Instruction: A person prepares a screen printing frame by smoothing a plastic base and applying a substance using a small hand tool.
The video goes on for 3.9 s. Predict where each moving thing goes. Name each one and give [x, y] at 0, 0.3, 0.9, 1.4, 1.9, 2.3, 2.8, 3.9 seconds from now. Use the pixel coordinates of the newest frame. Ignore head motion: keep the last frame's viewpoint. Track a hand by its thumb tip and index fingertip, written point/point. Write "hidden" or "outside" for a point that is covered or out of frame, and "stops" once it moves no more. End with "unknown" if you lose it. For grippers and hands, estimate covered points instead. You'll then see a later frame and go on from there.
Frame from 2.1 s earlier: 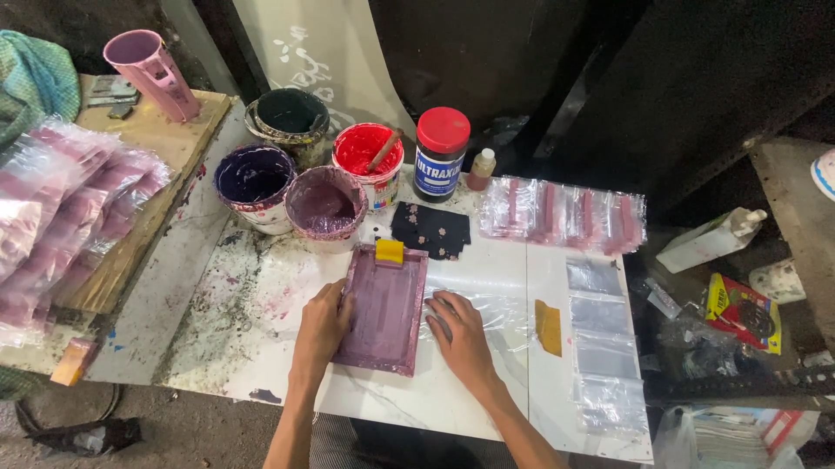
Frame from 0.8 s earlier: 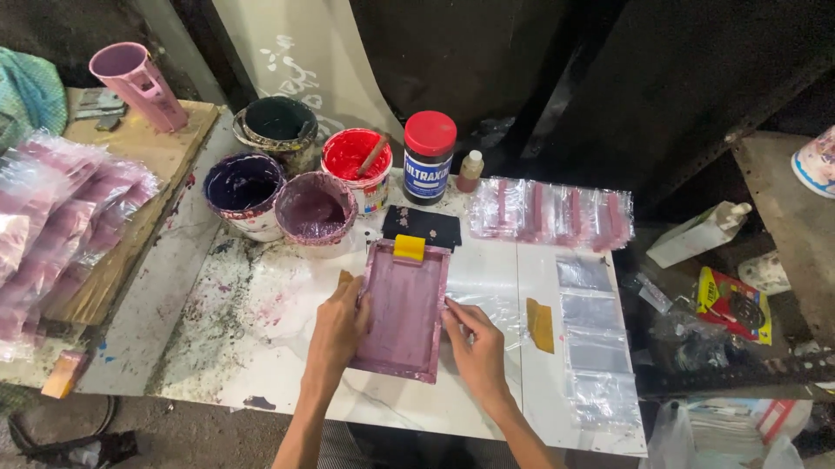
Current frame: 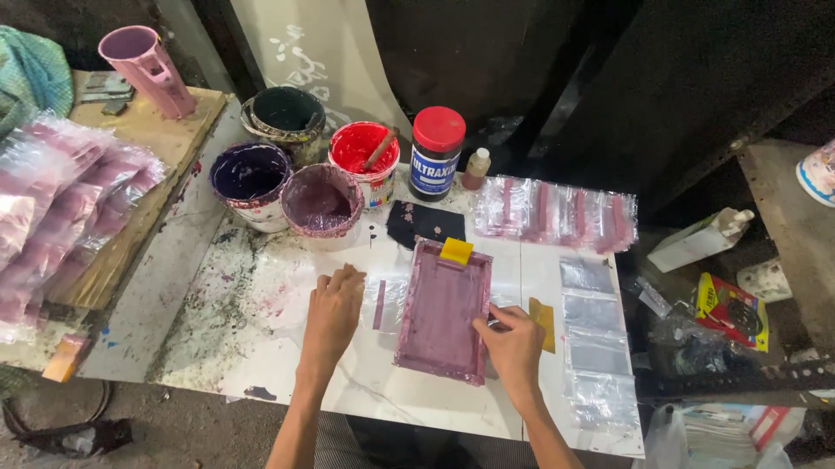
pink screen printing frame: [444, 311] [426, 313] [418, 313] stops
left hand: [354, 291]/[362, 275] [355, 296]/[366, 290] [356, 296]/[364, 294] [355, 296]/[364, 292] [370, 302]/[387, 289] [374, 305]/[389, 296] stops
right hand: [477, 319]/[488, 304] [456, 319]/[469, 303] [450, 323]/[460, 306] [447, 318]/[460, 301] [447, 321]/[459, 301] [461, 307]/[462, 300] [458, 314]/[460, 301] [459, 315]/[461, 302]

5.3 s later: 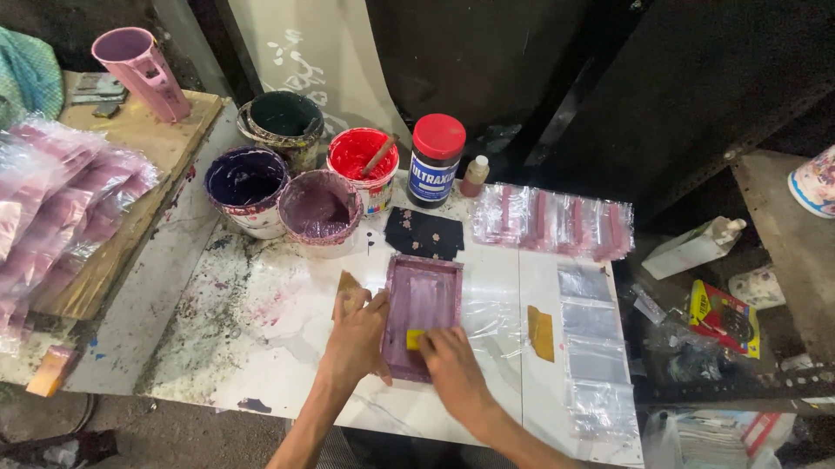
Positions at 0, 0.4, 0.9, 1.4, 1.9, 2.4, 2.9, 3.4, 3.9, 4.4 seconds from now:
small yellow squeegee: [417, 339] [420, 280] [403, 314] [426, 286] [418, 324] [428, 316] [419, 278] [412, 348] [417, 277] [410, 348]
right hand: [433, 362]/[419, 338] [427, 283]/[422, 282] [407, 324]/[402, 324] [436, 287]/[429, 294] [435, 341]/[420, 328] [432, 328]/[428, 329] [426, 281]/[421, 281] [432, 365]/[421, 348] [437, 285]/[424, 280] [424, 359]/[416, 352]

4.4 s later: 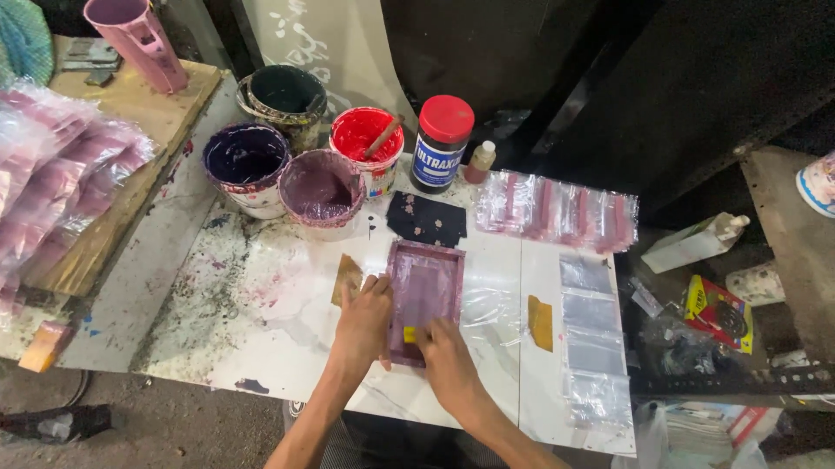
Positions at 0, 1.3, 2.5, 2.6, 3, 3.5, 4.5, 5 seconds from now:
small yellow squeegee: [411, 335] [409, 312] [426, 258] [429, 256] [459, 259] stops
left hand: [386, 369]/[388, 298] [384, 368]/[389, 298] [384, 367]/[390, 298] [385, 366]/[391, 298] [396, 325]/[385, 291] [333, 313]/[363, 305] [345, 307]/[358, 317] [346, 307]/[359, 317]
right hand: [425, 346]/[417, 339] [421, 318]/[417, 320] [429, 254]/[428, 251] [430, 256]/[430, 247] [474, 275]/[466, 255] [453, 332]/[461, 304] stops

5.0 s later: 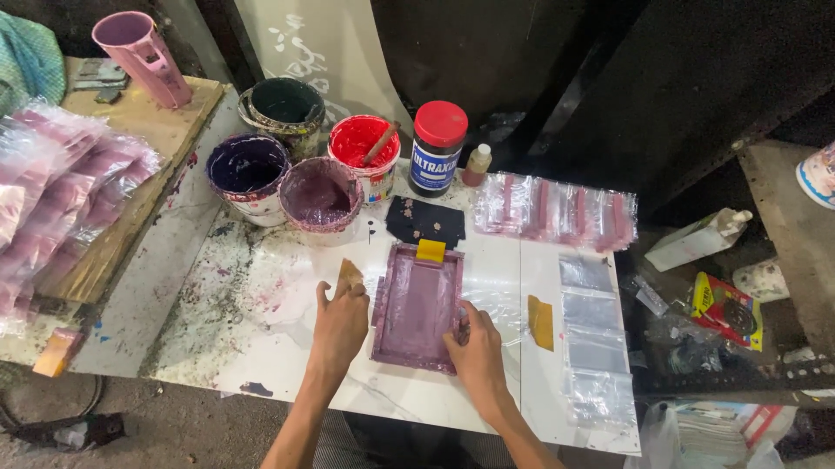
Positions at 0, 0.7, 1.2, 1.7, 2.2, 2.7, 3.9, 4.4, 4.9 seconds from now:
pink screen printing frame: [419, 307] [418, 306] [447, 309] [468, 317] stops
left hand: [346, 308]/[359, 317] [344, 308]/[359, 314] [344, 307]/[360, 314] [345, 305]/[360, 315] [344, 306]/[360, 314] [344, 308]/[360, 310] [345, 307]/[361, 312] [345, 307]/[361, 316] [349, 302]/[368, 300]
right hand: [447, 333]/[460, 300] [447, 330]/[461, 299] [476, 331]/[485, 303] [499, 343]/[507, 312] [497, 343]/[501, 311] [497, 343]/[503, 311] [498, 338]/[502, 312] [498, 337]/[503, 311] [502, 327]/[513, 306]

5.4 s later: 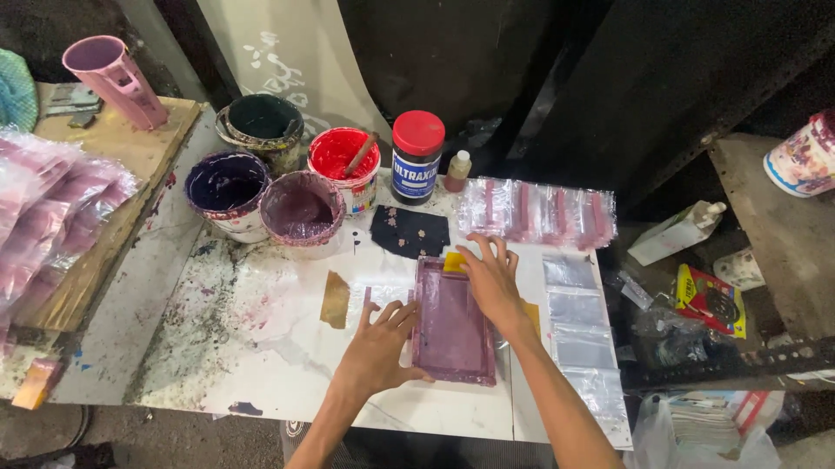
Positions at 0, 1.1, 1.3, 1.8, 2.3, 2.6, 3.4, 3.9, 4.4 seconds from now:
small yellow squeegee: [455, 262] [453, 289] [443, 273] [434, 283] [437, 332] [449, 337] [449, 286] [453, 299] [451, 287]
left hand: [435, 380]/[419, 316] [428, 385]/[416, 329] [428, 385]/[415, 331] [427, 384]/[415, 331] [427, 385]/[414, 333] [427, 384]/[414, 330] stops
right hand: [470, 271]/[457, 249] [464, 295]/[452, 289] [455, 278]/[446, 274] [445, 291]/[430, 281] [450, 344]/[438, 338] [460, 349]/[446, 341] [460, 291]/[446, 286] [461, 300]/[453, 304] [458, 293]/[452, 294]

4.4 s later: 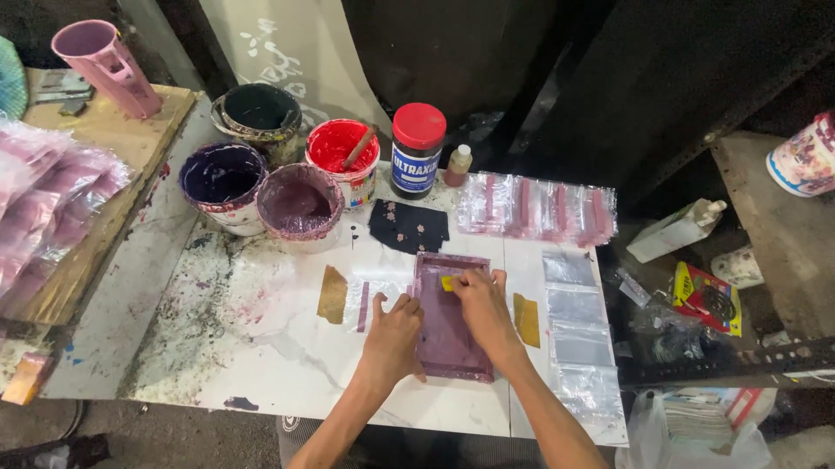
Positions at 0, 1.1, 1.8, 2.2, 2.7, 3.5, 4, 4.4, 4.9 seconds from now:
small yellow squeegee: [450, 283] [453, 270] [447, 316] [448, 347] [457, 264] stops
left hand: [421, 379]/[418, 323] [423, 379]/[421, 322] [424, 381]/[416, 325] [425, 383]/[414, 324] [427, 383]/[416, 324] [428, 380]/[417, 320] [375, 327]/[387, 326] stops
right hand: [457, 288]/[451, 289] [465, 273]/[455, 274] [469, 329]/[449, 315] [467, 355]/[449, 350] [469, 268]/[459, 276] [489, 278]/[474, 251] [484, 333]/[494, 305] [483, 336]/[492, 305] [477, 336]/[491, 304]

